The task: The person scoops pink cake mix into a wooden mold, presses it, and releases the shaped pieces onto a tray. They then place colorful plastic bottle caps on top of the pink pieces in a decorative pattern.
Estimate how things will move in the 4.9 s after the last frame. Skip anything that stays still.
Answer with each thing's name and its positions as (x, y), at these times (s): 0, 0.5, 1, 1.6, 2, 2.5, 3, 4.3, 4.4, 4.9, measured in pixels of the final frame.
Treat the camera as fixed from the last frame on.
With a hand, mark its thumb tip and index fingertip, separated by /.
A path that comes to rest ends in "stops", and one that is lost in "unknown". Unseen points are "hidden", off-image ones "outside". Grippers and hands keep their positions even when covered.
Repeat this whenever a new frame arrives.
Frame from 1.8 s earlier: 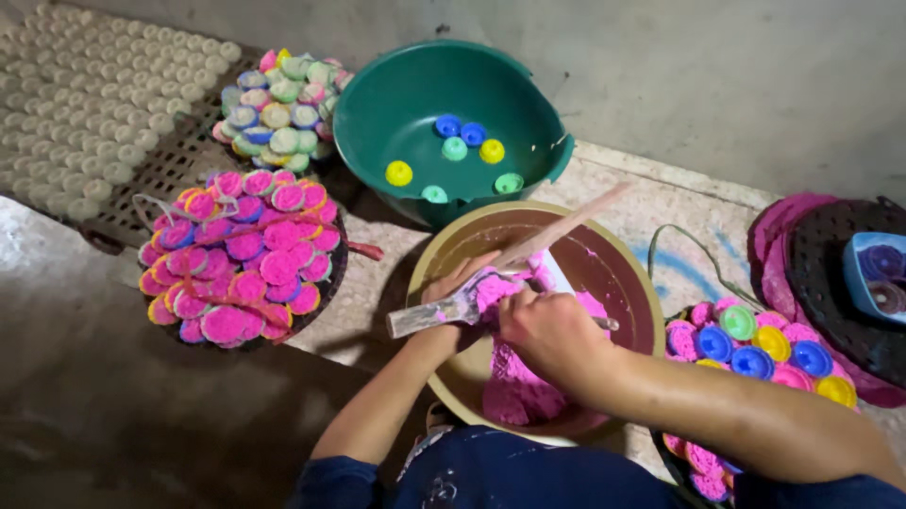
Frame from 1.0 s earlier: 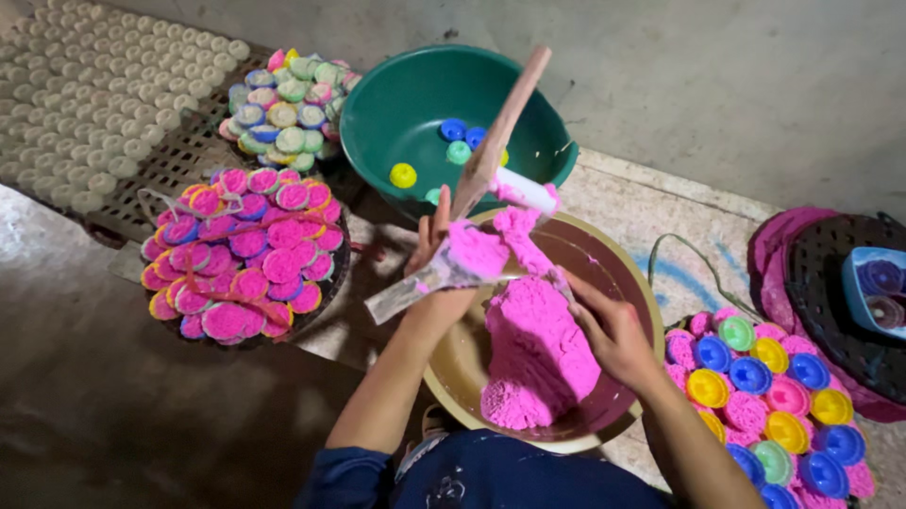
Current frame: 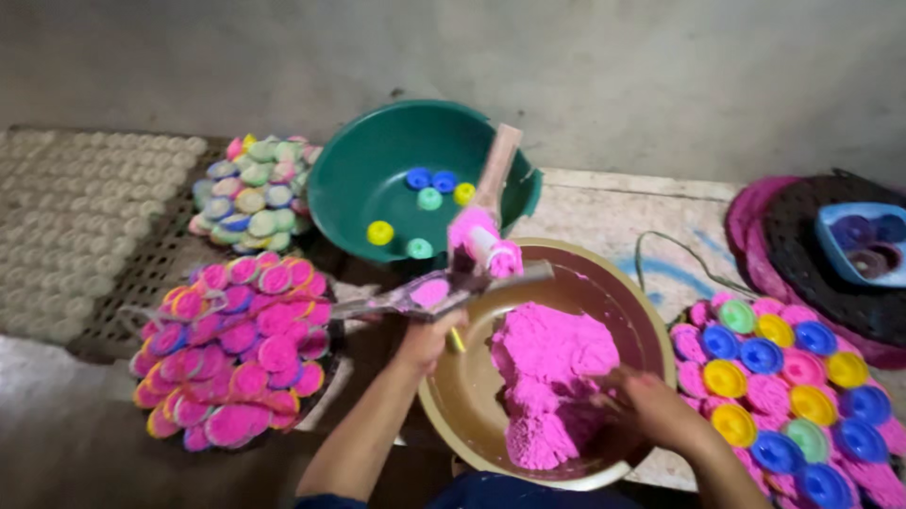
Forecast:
wooden dough press with brass tube: (450, 276) (727, 432) outside outside outside outside outside outside outside outside
flat wooden spatula: (587, 393) (588, 383) (589, 373) stops
left hand: (464, 317)/(465, 303) (704, 470)/(705, 429) outside (795, 319)/(825, 296) (787, 455)/(795, 400) (781, 432)/(791, 407) (891, 345)/(893, 321) (815, 333)/(848, 343) (820, 330)/(853, 340) (820, 320)/(853, 332)
right hand: (602, 397)/(596, 368) (901, 441)/(902, 337) outside outside/(895, 475) outside outside outside outside outside outside

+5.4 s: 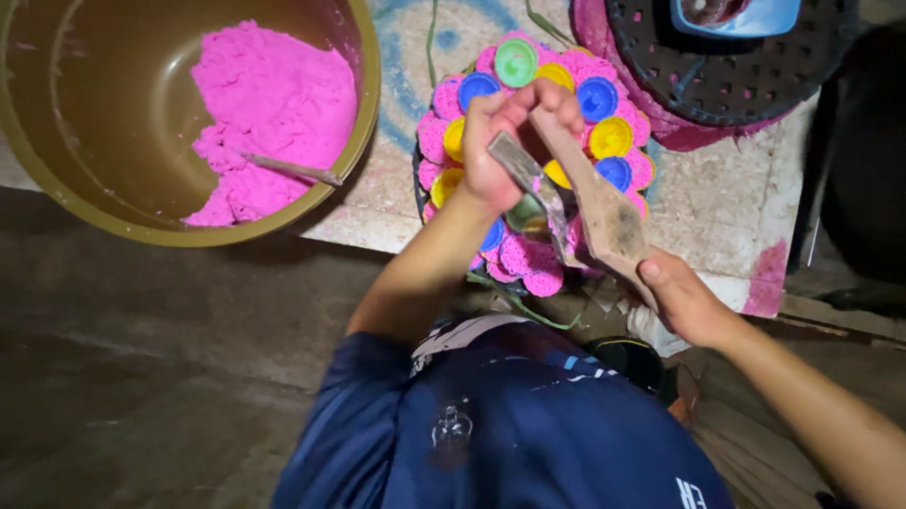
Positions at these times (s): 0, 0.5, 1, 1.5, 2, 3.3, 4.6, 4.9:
wooden dough press with brass tube: (595, 223) (629, 214) (592, 203) (579, 186) (579, 180) (581, 180) (547, 345) (401, 428)
left hand: (498, 107)/(548, 123) (499, 259)/(513, 217) (477, 82)/(517, 113) (476, 70)/(501, 107) (480, 63)/(505, 99) (517, 172)/(526, 153) (563, 372)/(576, 334) (395, 431)/(405, 395)
right hand: (648, 261)/(617, 270) (678, 264)/(630, 249) (641, 227)/(625, 269) (620, 214)/(623, 240) (623, 206)/(626, 238) (624, 209)/(604, 218) (610, 363)/(603, 288) (454, 438)/(423, 347)

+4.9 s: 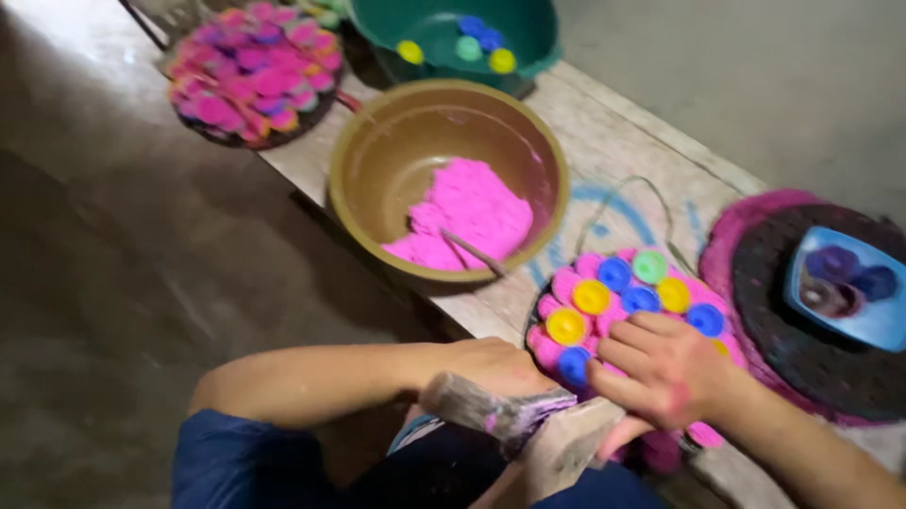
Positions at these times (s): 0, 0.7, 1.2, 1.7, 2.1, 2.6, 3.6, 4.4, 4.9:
wooden dough press with brass tube: (545, 431) (320, 202) (308, 117) (365, 159) (321, 116) (339, 101) (355, 142) (439, 196) (614, 435)
flat wooden spatula: (473, 252) (454, 234) (442, 223) (397, 176) (397, 144) (418, 153) (392, 148) (433, 199) (455, 226)
left hand: (538, 432)/(557, 409) (257, 216)/(306, 214) (328, 133)/(325, 119) (367, 172)/(369, 125) (337, 133)/(340, 111) (348, 120)/(327, 79) (351, 154)/(365, 130) (412, 255)/(430, 262) (593, 446)/(610, 427)
right hand: (599, 455)/(593, 379) (447, 179)/(430, 157) (440, 242)/(442, 221) (386, 187)/(376, 166) (420, 167)/(402, 129) (407, 169)/(409, 146) (383, 152)/(378, 133) (465, 159)/(490, 102) (653, 499)/(704, 476)

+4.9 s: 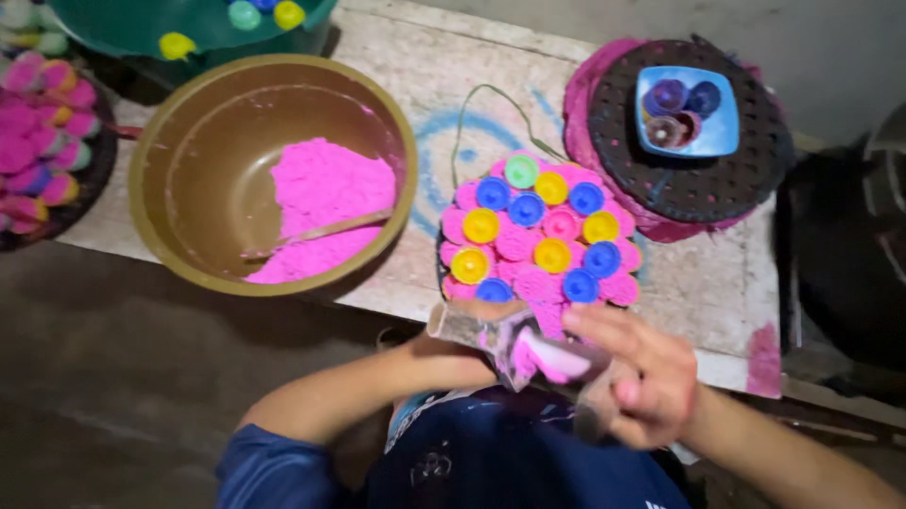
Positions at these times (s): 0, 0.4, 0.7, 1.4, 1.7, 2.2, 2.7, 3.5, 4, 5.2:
wooden dough press with brass tube: (538, 353) (600, 335) (626, 261) (551, 253) (547, 250) (547, 244) (551, 240) (556, 236) (583, 233) (584, 211)
left hand: (530, 366)/(538, 340) (582, 369)/(603, 337) (560, 248)/(616, 167) (447, 182)/(465, 178) (446, 180)/(461, 177) (449, 170)/(466, 168) (452, 159)/(470, 160) (493, 235)/(502, 232) (472, 166)/(521, 156) (510, 145)/(519, 161)
right hand: (586, 393)/(606, 365) (659, 382)/(674, 274) (728, 296)/(627, 309) (607, 267)/(584, 307) (593, 270)/(578, 291) (594, 263)/(581, 293) (593, 256)/(584, 295) (602, 260)/(584, 274) (634, 254)/(602, 287) (620, 229)/(632, 261)

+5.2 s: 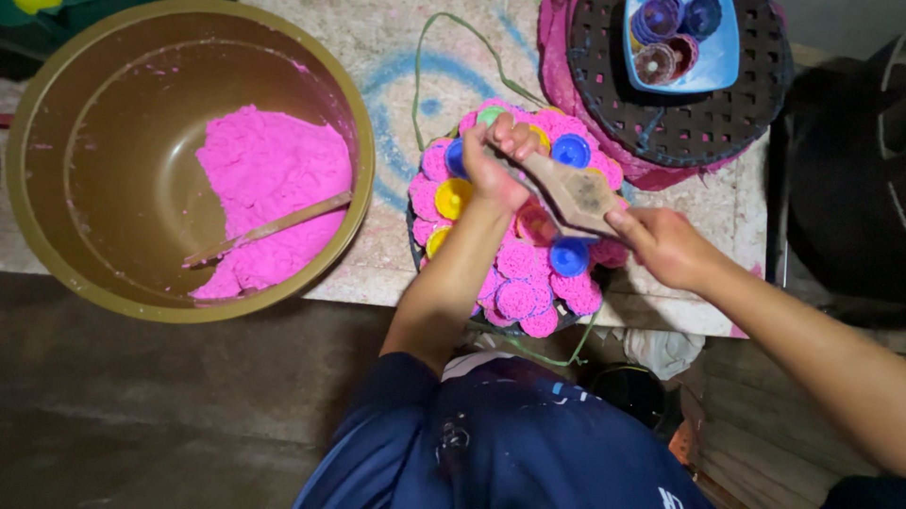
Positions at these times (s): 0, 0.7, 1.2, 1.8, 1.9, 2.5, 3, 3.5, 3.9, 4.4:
wooden dough press with brass tube: (573, 195) (581, 189) (599, 177) (664, 176) (654, 201) (427, 479) (41, 365) (4, 261) outside outside
flat wooden spatula: (269, 230) (269, 230) (269, 230) (269, 230) (269, 230) (269, 230) (256, 225) (242, 220) (251, 244) (236, 274)
left hand: (484, 120)/(496, 140) (504, 95)/(512, 117) (527, 137)/(556, 170) (539, 231)/(550, 200) (557, 246)/(569, 206) (411, 466)/(432, 426) (21, 431)/(90, 381) (56, 259)/(11, 235) (37, 249)/outside (28, 246)/outside
right hand: (614, 214)/(625, 244) (623, 206)/(620, 224) (637, 207)/(637, 233) (704, 222)/(668, 224) (697, 270)/(674, 237) (493, 506)/(507, 431) (59, 242)/(7, 234) (254, 235)/(218, 221) (263, 268)/(223, 247) (223, 296)/(227, 270)

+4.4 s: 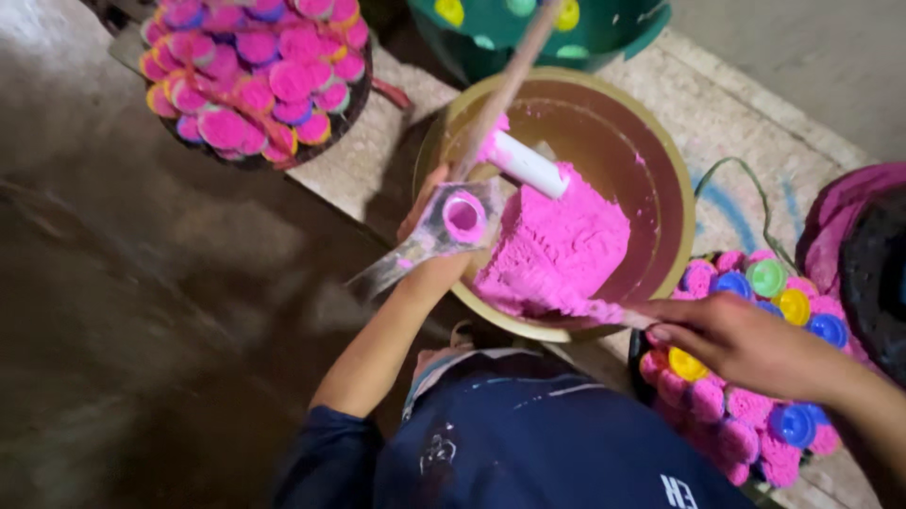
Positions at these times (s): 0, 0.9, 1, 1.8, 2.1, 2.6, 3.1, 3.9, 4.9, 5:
wooden dough press with brass tube: (467, 205) (484, 186) (481, 190) (515, 218) (485, 220) (491, 218) (485, 207) (443, 180) (464, 193) (439, 183)
flat wooden spatula: (609, 312) (535, 203) (527, 229) (550, 227) (563, 241) (549, 236) (543, 234) (546, 236) (561, 232) (573, 224)
left hand: (494, 219)/(469, 178) (491, 190)/(465, 150) (491, 186)/(452, 133) (517, 220)/(510, 164) (500, 235)/(500, 205) (504, 221)/(507, 172) (491, 215)/(479, 156) (460, 211)/(459, 191) (460, 245)/(472, 218) (467, 228)/(471, 204)
right hand: (648, 338)/(627, 311) (572, 260)/(552, 198) (552, 271)/(540, 219) (570, 244)/(560, 233) (620, 274)/(592, 237) (580, 259)/(567, 241) (594, 260)/(569, 235) (564, 262)/(557, 240) (590, 248)/(584, 223) (586, 253)/(581, 231)

